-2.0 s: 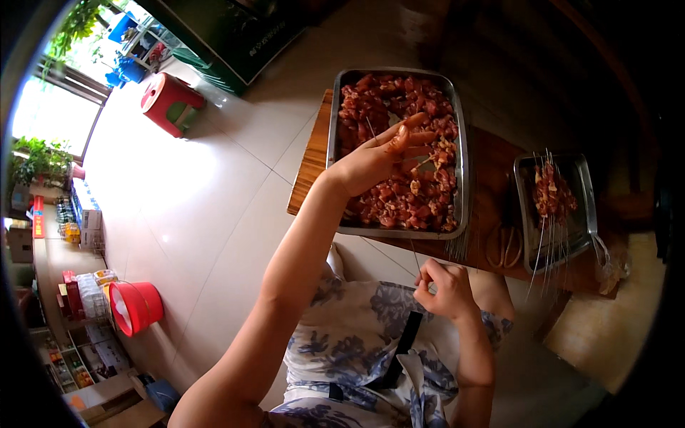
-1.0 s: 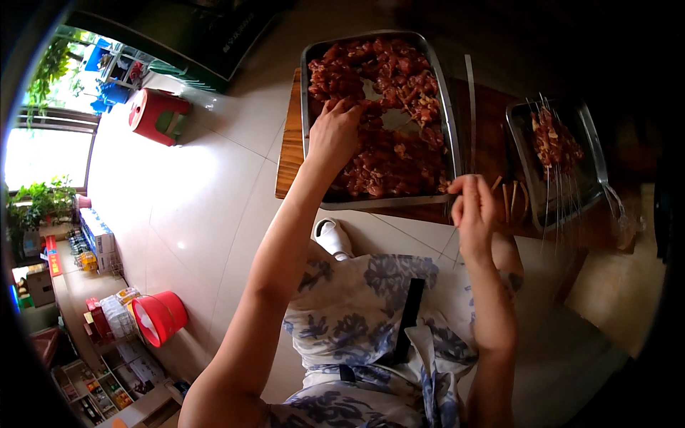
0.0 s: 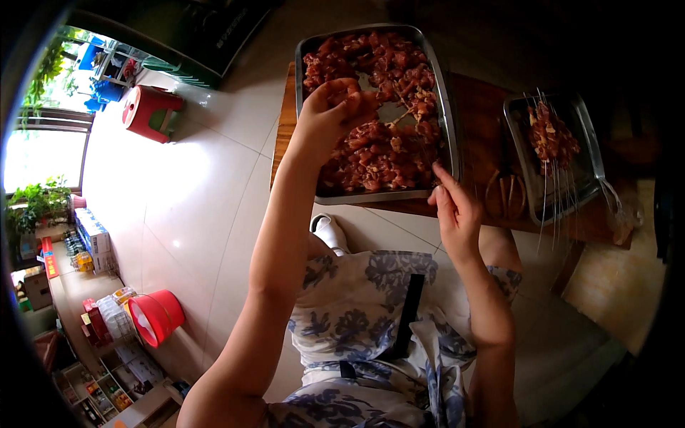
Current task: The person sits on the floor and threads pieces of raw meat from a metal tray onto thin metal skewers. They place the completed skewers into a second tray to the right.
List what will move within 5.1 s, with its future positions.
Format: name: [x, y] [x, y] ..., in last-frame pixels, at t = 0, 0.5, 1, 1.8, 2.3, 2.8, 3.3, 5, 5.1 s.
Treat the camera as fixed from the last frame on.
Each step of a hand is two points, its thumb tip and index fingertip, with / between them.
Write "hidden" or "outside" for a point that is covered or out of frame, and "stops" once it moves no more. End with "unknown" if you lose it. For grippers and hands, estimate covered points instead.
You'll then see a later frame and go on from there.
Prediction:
thin metal skewers: [417, 144] [407, 154] [409, 156] [452, 146] [444, 148] [421, 154] stops
strip of red raw meat: [352, 98] [355, 92] [372, 105] [452, 149] [446, 151] [428, 163] [424, 165] stops
pale piece of fatty meat: hidden hidden hidden hidden [381, 117] [368, 91] [369, 89] [375, 96] [375, 96]
left hand: [356, 97]/[359, 87] [349, 91]/[354, 80] [369, 103]/[376, 90] [375, 132]/[383, 116] [386, 128]/[396, 109] [364, 91]/[365, 79] [363, 88]/[364, 76] [370, 95]/[371, 78] [371, 96]/[372, 78]
right hand: [440, 188]/[436, 167] [434, 192]/[428, 175] [437, 191]/[431, 175] [462, 179]/[463, 180] [456, 180]/[456, 182] [443, 192]/[444, 187] stops

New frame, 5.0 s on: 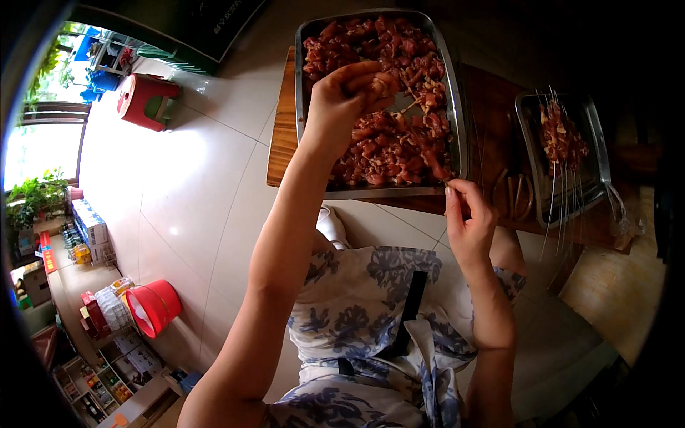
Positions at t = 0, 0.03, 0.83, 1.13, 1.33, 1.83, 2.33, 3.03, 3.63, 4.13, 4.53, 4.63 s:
thin metal skewers: [426, 150] [426, 150] [422, 152] [431, 143] [435, 141] [446, 139] [434, 146] [423, 153] stops
strip of red raw meat: [433, 163] [433, 163] [430, 165] [437, 154] [440, 151] [449, 146] [439, 154] [430, 164] stops
pale piece of fatty meat: [382, 85] [382, 85] [393, 102] [422, 129] [429, 124] [440, 121] [426, 129] [416, 142] [418, 142] stops
chunk of red raw meat: hidden hidden hidden hidden hidden [373, 106] [372, 87] [367, 71] [378, 72] [399, 79] [398, 89] [404, 94]
left hand: [377, 84]/[378, 65] [378, 85]/[379, 66] [388, 99]/[393, 87] [423, 129]/[424, 111] [397, 114]/[386, 81] [371, 120]/[381, 108] [365, 77]/[377, 79] [365, 75]/[369, 70] [379, 84]/[383, 71] [403, 91]/[411, 79] [388, 83]/[396, 74] [392, 90]/[402, 79]
right hand: [449, 193]/[450, 187] [449, 193]/[450, 187] [446, 194]/[446, 191] [449, 184]/[450, 181] [452, 179]/[448, 180] [458, 179]/[454, 180] [450, 187]/[448, 185] [446, 193]/[446, 193] [445, 192]/[446, 192] [448, 188]/[446, 191] stops

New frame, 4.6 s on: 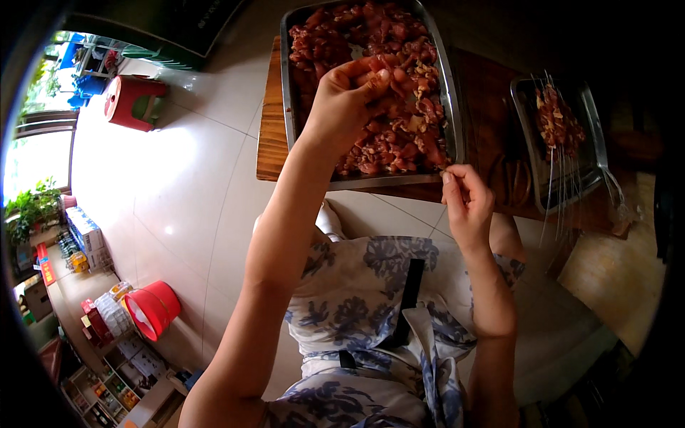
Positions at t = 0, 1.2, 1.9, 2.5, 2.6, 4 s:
thin metal skewers: [423, 139] [456, 128] hidden hidden hidden hidden
strip of red raw meat: [430, 150] [461, 139] hidden hidden hidden hidden
pale piece of fatty meat: [415, 125] [450, 117] hidden hidden hidden hidden
chunk of red raw meat: [396, 79] [437, 89] hidden hidden hidden hidden
left hand: [383, 75]/[393, 64] [452, 153]/[456, 132] [363, 73]/[379, 62] [302, 93]/[310, 76] [296, 84]/[298, 80] [358, 101]/[358, 89]
right hand: [446, 176]/[444, 177] [472, 160]/[482, 157] [369, 235]/[380, 219] [306, 258]/[317, 232] [310, 258]/[319, 239] [451, 213]/[454, 211]

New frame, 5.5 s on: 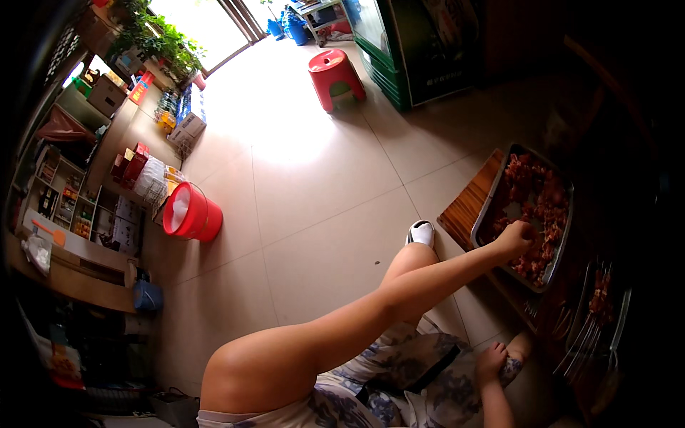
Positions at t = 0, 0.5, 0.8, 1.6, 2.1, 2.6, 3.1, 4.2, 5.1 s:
bunch of thin metal skewers: hidden hidden hidden hidden hidden hidden hidden [530, 278] [543, 264]
left hand: [535, 244]/[539, 236] [533, 241]/[538, 240] [534, 239]/[538, 235] [544, 230]/[546, 226] [534, 223]/[541, 212] [533, 239]/[539, 232] [545, 237]/[549, 232] [564, 217]/[574, 222] [555, 206]/[556, 206]
right hand: [488, 353]/[491, 352] [484, 355]/[490, 354] [467, 366]/[470, 368] [448, 340]/[446, 345] [472, 304]/[473, 305] [557, 303]/[559, 305] [541, 299]/[542, 307] [513, 329]/[514, 325] [560, 307]/[562, 303]

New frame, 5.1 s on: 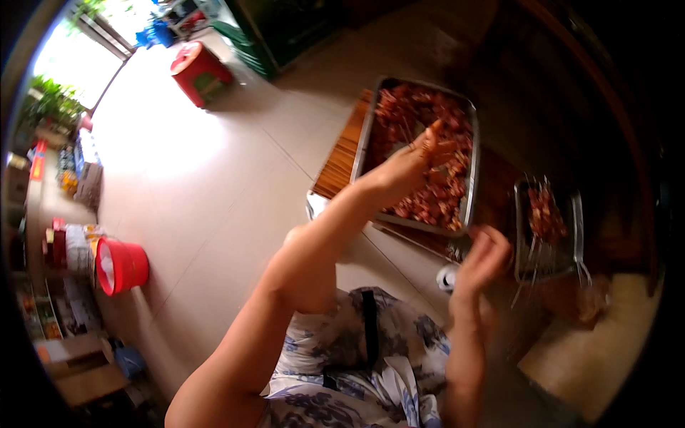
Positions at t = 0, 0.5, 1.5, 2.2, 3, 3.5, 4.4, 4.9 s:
bunch of thin metal skewers: [441, 198] [498, 230] [496, 205] [455, 200] [449, 199] [450, 201] [447, 205] [453, 203]
small piece of raw meat: hidden hidden [438, 173] [416, 142] [412, 137] [413, 136] [419, 143] [436, 173]
left hand: [431, 131]/[441, 128] [448, 156]/[470, 170] [424, 178]/[441, 173] [415, 136]/[422, 137] [411, 136]/[416, 123] [412, 134]/[416, 121] [416, 144]/[425, 131] [436, 171]/[442, 162]
right hand: [482, 237]/[483, 232] [481, 237]/[487, 214] [487, 235]/[475, 223] [460, 232]/[459, 223] [454, 235]/[453, 226] [454, 238]/[454, 228] [450, 239]/[448, 230] [448, 234]/[444, 229]

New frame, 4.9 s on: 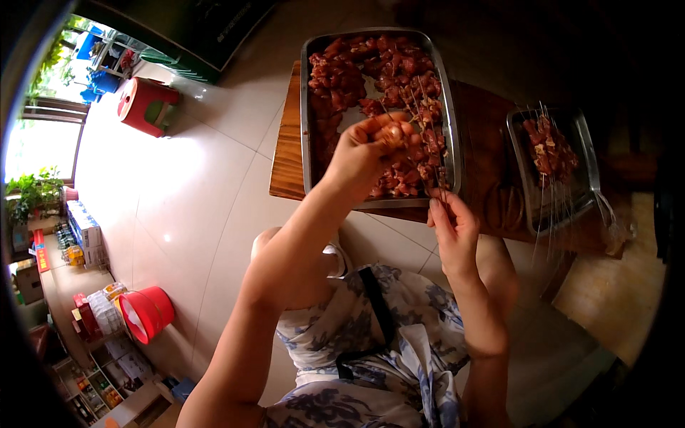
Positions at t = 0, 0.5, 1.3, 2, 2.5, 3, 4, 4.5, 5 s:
bunch of thin metal skewers: [431, 163] [454, 154] [474, 154] [478, 158] [439, 164] [428, 165] stops
small piece of raw meat: [399, 134] [439, 141] [461, 133] [466, 138] [422, 156] hidden hidden hidden hidden
piece of raw meat with fat: hidden hidden hidden [410, 107] [361, 111] [358, 99] [357, 92] [356, 98] [356, 90]
left hand: [397, 132]/[403, 118] [359, 131]/[373, 104] [392, 141]/[409, 131] [410, 128]/[421, 121] [361, 106]/[365, 98] [354, 99]/[354, 86] [359, 97]/[348, 73] [351, 98]/[336, 62] [365, 104]/[339, 65]
right hand: [435, 201]/[428, 196] [455, 190]/[446, 188] [469, 189]/[457, 185] [472, 194]/[460, 190] [444, 206]/[436, 197] [435, 205]/[428, 199] [443, 203]/[435, 198] stops

